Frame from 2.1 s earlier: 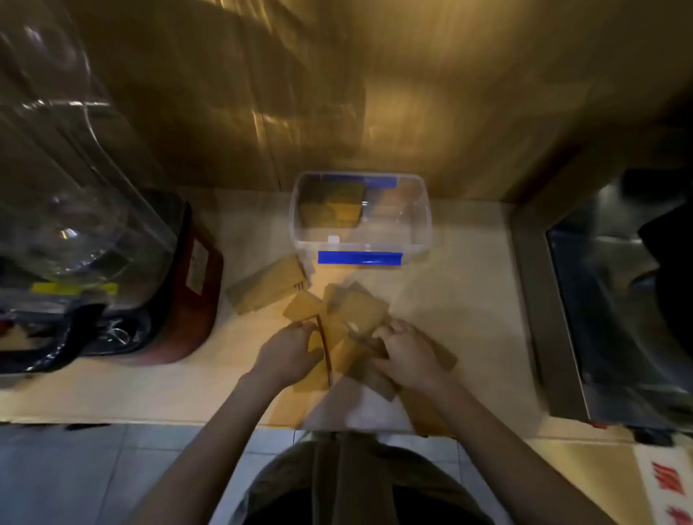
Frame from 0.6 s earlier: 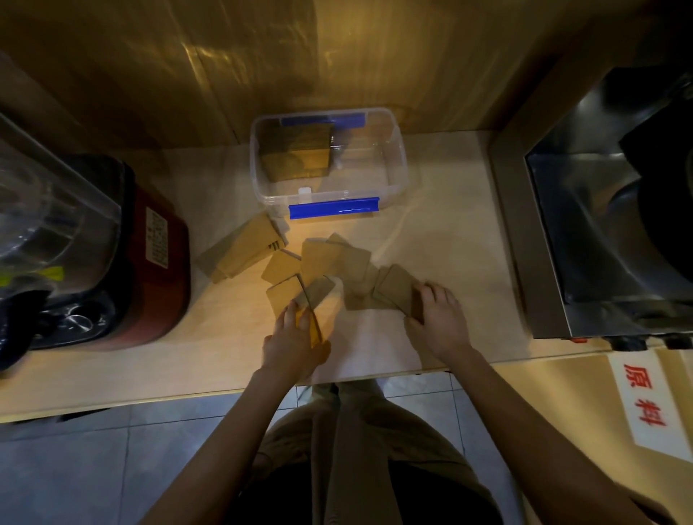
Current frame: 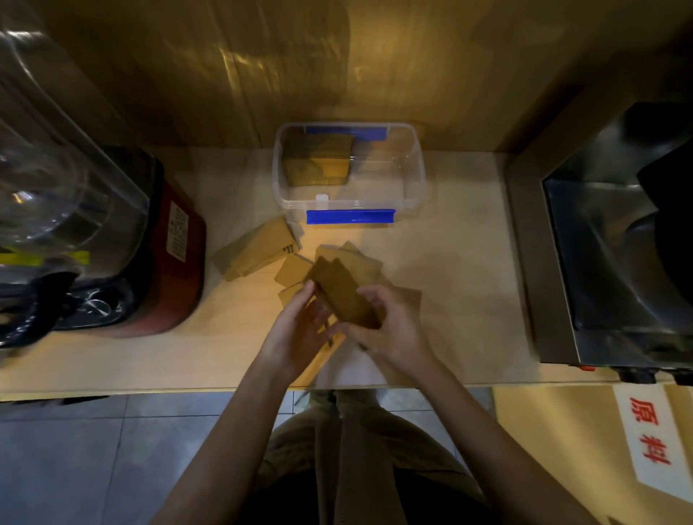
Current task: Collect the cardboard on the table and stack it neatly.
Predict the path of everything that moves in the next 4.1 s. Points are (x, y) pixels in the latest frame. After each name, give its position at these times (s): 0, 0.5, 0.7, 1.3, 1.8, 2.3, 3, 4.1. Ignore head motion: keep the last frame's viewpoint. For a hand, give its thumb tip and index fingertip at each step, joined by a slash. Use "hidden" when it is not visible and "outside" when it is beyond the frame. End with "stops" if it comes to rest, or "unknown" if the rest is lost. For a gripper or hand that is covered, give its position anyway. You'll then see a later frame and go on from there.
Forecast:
stack of brown cardboard sleeves: (342, 292) (279, 341) (267, 355) (265, 358) (278, 333) (288, 323) (298, 326) (326, 343)
brown cardboard sleeves: (357, 265) (357, 265) (357, 265) (357, 265) (338, 261) (338, 265) (354, 266) (370, 277)
left hand: (319, 282)/(339, 278) (296, 310)/(304, 307) (272, 320)/(283, 318) (271, 323)/(279, 321) (275, 299)/(286, 296) (285, 289)/(298, 286) (292, 289)/(314, 289) (327, 309)/(340, 309)
right hand: (339, 326)/(353, 290) (288, 352)/(292, 341) (312, 315)/(312, 307) (297, 351)/(297, 307) (341, 297)/(345, 258) (349, 290)/(349, 257) (363, 291)/(370, 258) (377, 303)/(386, 278)

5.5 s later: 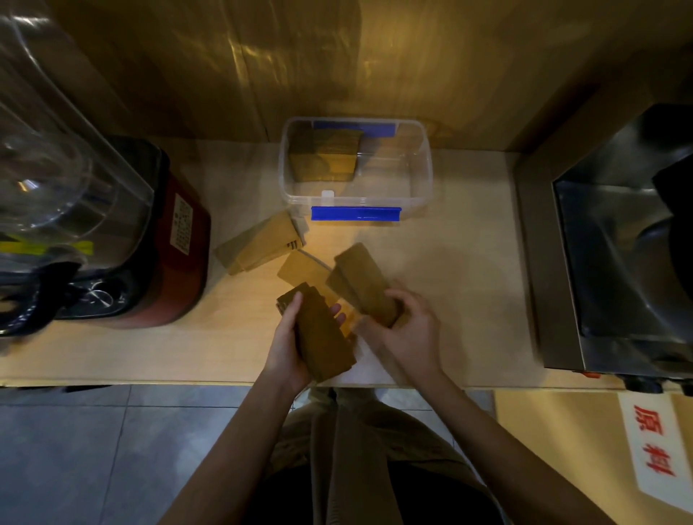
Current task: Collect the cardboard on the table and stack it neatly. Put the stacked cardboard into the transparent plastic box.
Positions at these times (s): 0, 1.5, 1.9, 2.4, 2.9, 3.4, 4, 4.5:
stack of brown cardboard sleeves: (318, 332) (285, 330) (294, 323) (309, 308) (346, 307) (357, 298) (354, 297) (342, 296)
brown cardboard sleeve: (309, 274) (315, 285) (327, 275) hidden hidden hidden hidden hidden
left hand: (304, 294)/(334, 296) (286, 302)/(297, 301) (283, 292)/(308, 290) (313, 294)/(326, 278) (324, 295)/(329, 271) (329, 312)/(321, 279) (326, 300)/(316, 273) (312, 305)/(313, 293)
right hand: (361, 320)/(382, 293) (327, 316)/(329, 287) (323, 305)/(337, 268) (323, 319)/(332, 294) (365, 335)/(361, 314) (381, 312)/(392, 282) (385, 311)/(388, 286) (372, 301)/(369, 288)

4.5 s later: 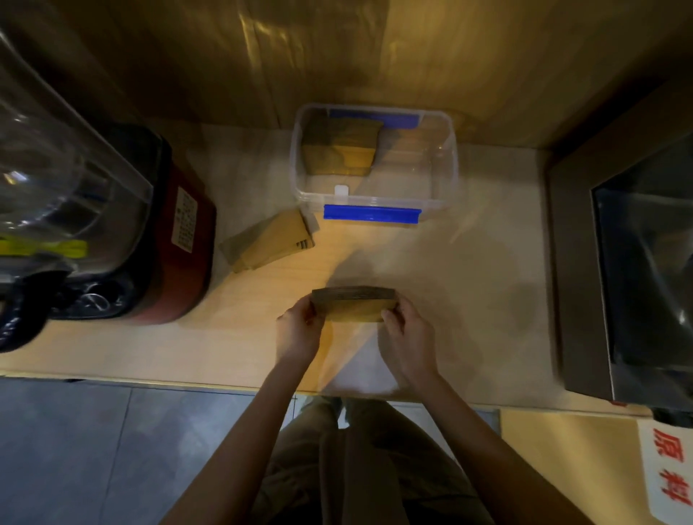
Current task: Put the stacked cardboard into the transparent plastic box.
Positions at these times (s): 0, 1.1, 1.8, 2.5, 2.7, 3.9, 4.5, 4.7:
stack of brown cardboard sleeves: (353, 303) (264, 239) (271, 242) (325, 273) (349, 288) (356, 292) (362, 297) (361, 287)
left hand: (321, 312)/(322, 298) (237, 258)/(230, 258) (258, 251)/(228, 249) (309, 293)/(291, 264) (330, 307)/(315, 269) (330, 308)/(317, 261) (332, 308)/(336, 277) (329, 299)/(334, 273)
right hand: (385, 311)/(383, 296) (288, 227)/(297, 209) (282, 237)/(295, 212) (343, 289)/(348, 255) (365, 307)/(376, 274) (379, 310)/(387, 272) (386, 309)/(387, 280) (390, 301)/(386, 278)

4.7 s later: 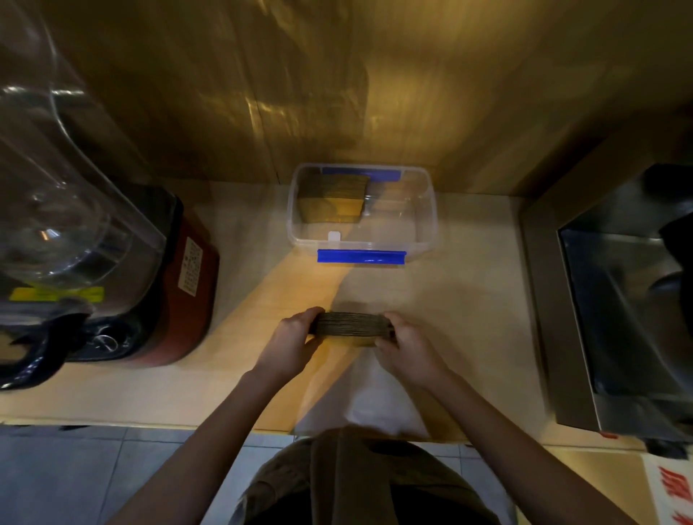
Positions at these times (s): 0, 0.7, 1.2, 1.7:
stack of brown cardboard sleeves: (352, 325) (346, 205) (337, 209) (336, 207)
left hand: (322, 337)/(326, 312) (318, 219)/(322, 198) (309, 215)/(312, 185) (310, 227)/(308, 186)
right hand: (379, 337)/(375, 315) (368, 220)/(365, 199) (359, 224)/(359, 208) (390, 206)/(378, 199)

